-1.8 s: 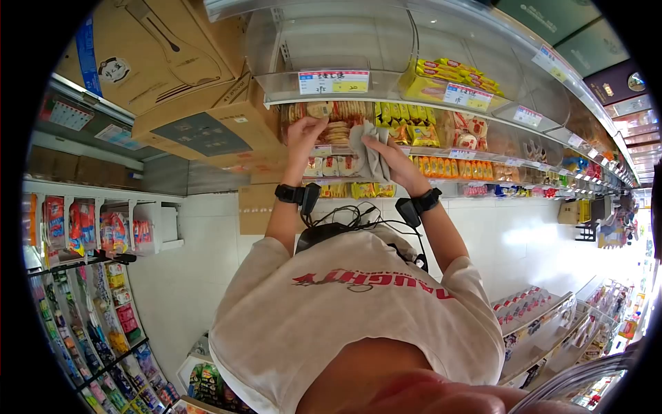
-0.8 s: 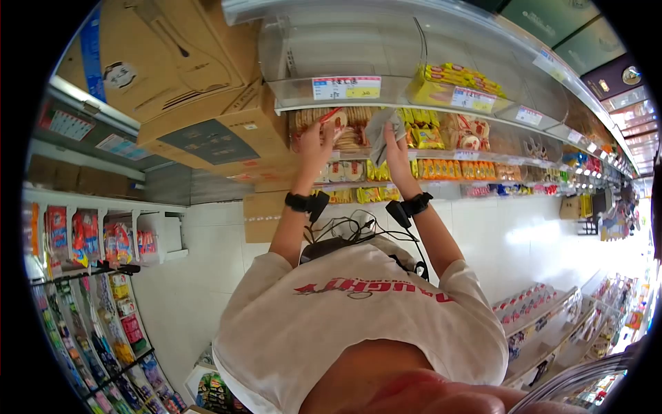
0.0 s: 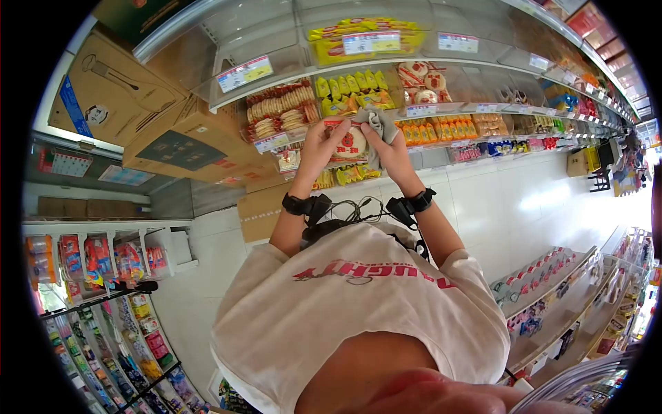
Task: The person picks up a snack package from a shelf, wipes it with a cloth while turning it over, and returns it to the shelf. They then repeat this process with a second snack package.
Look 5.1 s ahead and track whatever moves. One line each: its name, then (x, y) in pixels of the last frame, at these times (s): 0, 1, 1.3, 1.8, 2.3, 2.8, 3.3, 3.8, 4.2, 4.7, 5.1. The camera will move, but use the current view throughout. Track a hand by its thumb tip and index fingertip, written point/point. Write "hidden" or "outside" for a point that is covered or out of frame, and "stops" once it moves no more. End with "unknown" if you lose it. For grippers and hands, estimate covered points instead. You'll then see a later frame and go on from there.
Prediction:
gray cloth: (376, 129) (414, 146) (404, 142) (406, 145) (409, 150) (413, 152) (416, 154) (410, 156) (410, 158) (411, 165) (413, 164)
red and white round rice cracker package: (348, 142) (388, 166) (378, 160) (379, 162) (381, 162) (384, 165) (384, 166) (379, 163) (379, 163) (380, 175) (379, 172)
left hand: (347, 125)/(349, 125) (385, 148)/(383, 147) (376, 139)/(374, 137) (377, 146)/(372, 142) (383, 149)/(379, 144) (391, 153)/(385, 150) (390, 153)/(384, 151) (374, 146)/(376, 142) (372, 147)/(373, 139) (378, 151)/(378, 146) (381, 150)/(379, 147)
right hand: (366, 128)/(365, 112) (408, 143)/(404, 132) (395, 145)/(393, 133) (397, 145)/(395, 140) (398, 148)/(398, 137) (402, 147)/(402, 140) (404, 146)/(404, 135) (399, 150)/(395, 141) (400, 149)/(396, 143) (402, 156)/(398, 152) (406, 158)/(403, 156)

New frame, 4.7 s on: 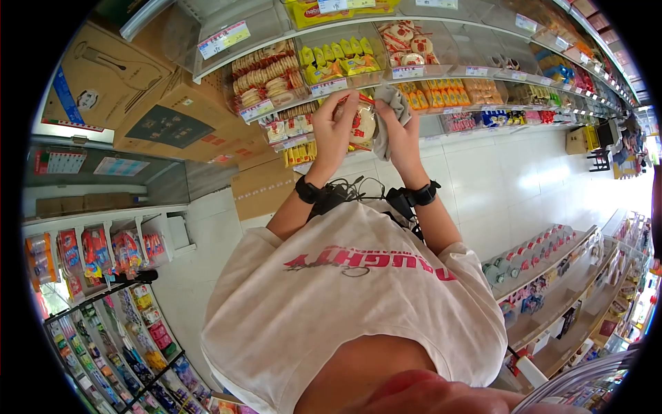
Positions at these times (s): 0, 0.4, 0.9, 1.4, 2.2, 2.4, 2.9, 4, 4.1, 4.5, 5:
gray cloth: (391, 112) (394, 112) (397, 126) (398, 112) (388, 108) (405, 100) (382, 85) (384, 86) (371, 94) (380, 94) (366, 108)
red and white round rice cracker package: (359, 123) (358, 121) (363, 132) (361, 119) (365, 115) (380, 99) (381, 112) (376, 105) (366, 107) (358, 113) (319, 118)
left hand: (355, 98)/(356, 95) (358, 98)/(357, 95) (374, 111)/(373, 107) (361, 96)/(360, 101) (363, 92)/(358, 87) (367, 91)/(356, 79) (396, 114)/(392, 103) (363, 91)/(379, 94) (351, 86)/(377, 92) (369, 107)/(375, 112) (298, 102)/(315, 106)
right hand: (381, 102)/(377, 100) (385, 105)/(384, 105) (386, 115)/(381, 111) (412, 100)/(403, 91) (383, 105)/(376, 98) (389, 102)/(387, 93) (397, 88)/(384, 81) (376, 96)/(374, 88) (365, 106)/(367, 85) (374, 102)/(369, 106) (367, 99)/(362, 96)

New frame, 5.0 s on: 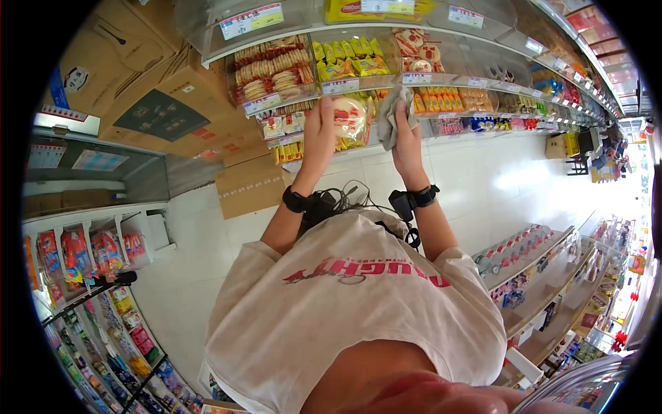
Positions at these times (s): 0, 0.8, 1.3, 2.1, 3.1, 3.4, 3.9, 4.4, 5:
gray cloth: (394, 114) (365, 135) (440, 135) (484, 136) (484, 131) (484, 129) (468, 117) (442, 123) (433, 104)
red and white round rice cracker package: (349, 119) (338, 126) (422, 123) (475, 128) (466, 118) (462, 115) (461, 127) (427, 112) (394, 85)
left hand: (330, 100)/(343, 106) (335, 117)/(335, 124) (423, 133)/(411, 118) (483, 131)/(473, 125) (473, 110)/(461, 102) (467, 112)/(454, 99) (475, 125)/(466, 124) (426, 96)/(414, 108) (385, 78)/(379, 75)
right hand: (399, 106)/(390, 101) (367, 127)/(362, 123) (437, 132)/(430, 129) (482, 133)/(473, 127) (482, 126)/(473, 128) (481, 127)/(475, 126) (464, 122)/(461, 108) (437, 124)/(430, 117) (435, 100)/(426, 99)

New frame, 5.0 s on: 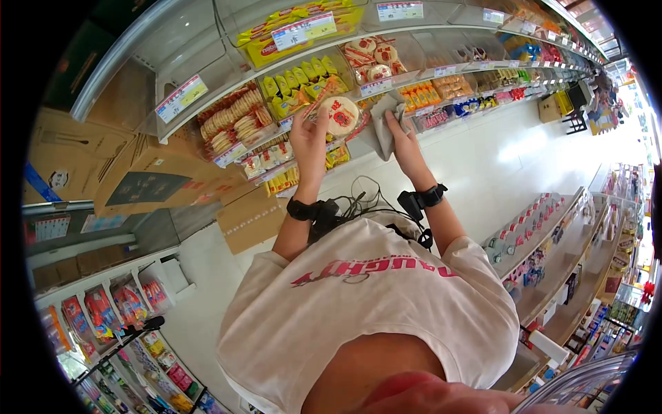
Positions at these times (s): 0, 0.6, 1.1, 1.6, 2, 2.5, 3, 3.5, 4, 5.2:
gray cloth: (386, 121) (407, 97) (435, 63) (380, 67) (373, 60) (280, 97) (235, 106) (233, 115) (271, 110) (335, 109)
red and white round rice cracker package: (338, 115) (376, 81) (365, 62) (383, 51) stops
red and white round rice cracker package: hidden hidden hidden hidden hidden hidden hidden (228, 118) (233, 118) (316, 126)
left hand: (325, 112)/(321, 108) (382, 74)/(376, 72) (379, 56)/(372, 56) (369, 58)/(364, 59) (304, 76)/(308, 79) (228, 122)/(233, 117) (231, 100)/(228, 90) (217, 96)/(219, 98) (218, 117)/(226, 117) (327, 123)/(321, 100)
right hand: (387, 117)/(379, 117) (403, 90)/(396, 91) (429, 64)/(430, 59) (383, 74)/(383, 59) (374, 57)/(376, 49) (283, 86)/(286, 93) (227, 100)/(234, 91) (223, 109)/(230, 97) (270, 98)/(268, 106) (328, 126)/(322, 113)

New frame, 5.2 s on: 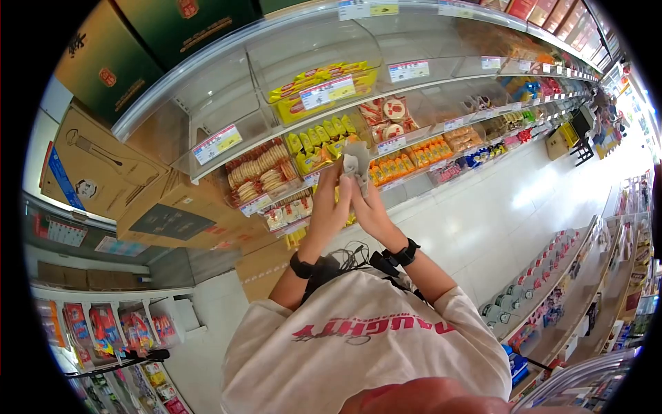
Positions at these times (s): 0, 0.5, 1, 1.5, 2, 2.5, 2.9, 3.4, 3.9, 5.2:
gray cloth: (356, 166) (391, 167) (386, 165) (355, 175) (371, 180) (382, 193) (372, 187) (384, 190) (409, 180) (422, 188)
red and white round rice cracker package: (339, 180) (363, 192) (355, 181) (345, 176) (337, 181) (342, 187) (343, 187) (358, 197) (399, 192) (382, 186)
left hand: (349, 178)/(343, 156) (367, 186)/(359, 185) (349, 185)/(337, 189) (344, 181)/(351, 174) (341, 183)/(342, 179) (351, 198)/(345, 188) (351, 197)/(344, 181) (368, 201)/(355, 191) (410, 196)/(400, 175) (384, 190)/(379, 179)
right hand: (350, 180)/(344, 169) (381, 171)/(377, 160) (374, 179)/(374, 166) (348, 186)/(346, 161) (360, 184)/(359, 174) (371, 185)/(369, 175) (373, 182)/(364, 183) (377, 187)/(372, 185) (396, 198)/(390, 181) (429, 180)/(419, 175)

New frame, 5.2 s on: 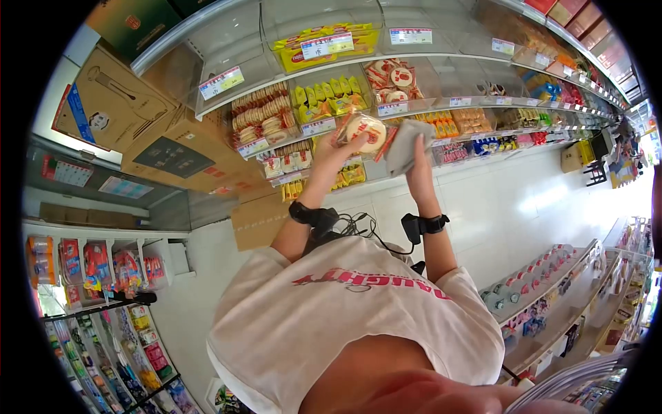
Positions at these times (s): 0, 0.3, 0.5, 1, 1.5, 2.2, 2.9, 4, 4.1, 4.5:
gray cloth: (408, 145) (390, 148) (363, 154) (374, 147) (424, 160) (459, 151) (381, 134) (446, 99) (447, 88) (400, 98)
red and white round rice cracker package: (365, 135) (354, 135) (339, 129) (347, 160) (390, 164) (438, 167) (372, 132) (425, 98) (422, 91) (405, 83)
left hand: (366, 137)/(364, 129) (351, 132)/(352, 128) (336, 128)/(338, 122) (346, 154)/(347, 137) (392, 162)/(394, 153) (437, 155)/(439, 148) (359, 106)/(385, 111) (416, 101)/(411, 94) (416, 97)/(409, 89) (396, 89)/(392, 85)
right hand: (414, 138)/(406, 133) (381, 139)/(378, 137) (350, 150)/(351, 145) (363, 151)/(363, 154) (415, 154)/(412, 151) (450, 156)/(454, 143) (378, 150)/(378, 126) (436, 98)/(432, 98) (439, 89)/(438, 87) (401, 101)/(402, 91)

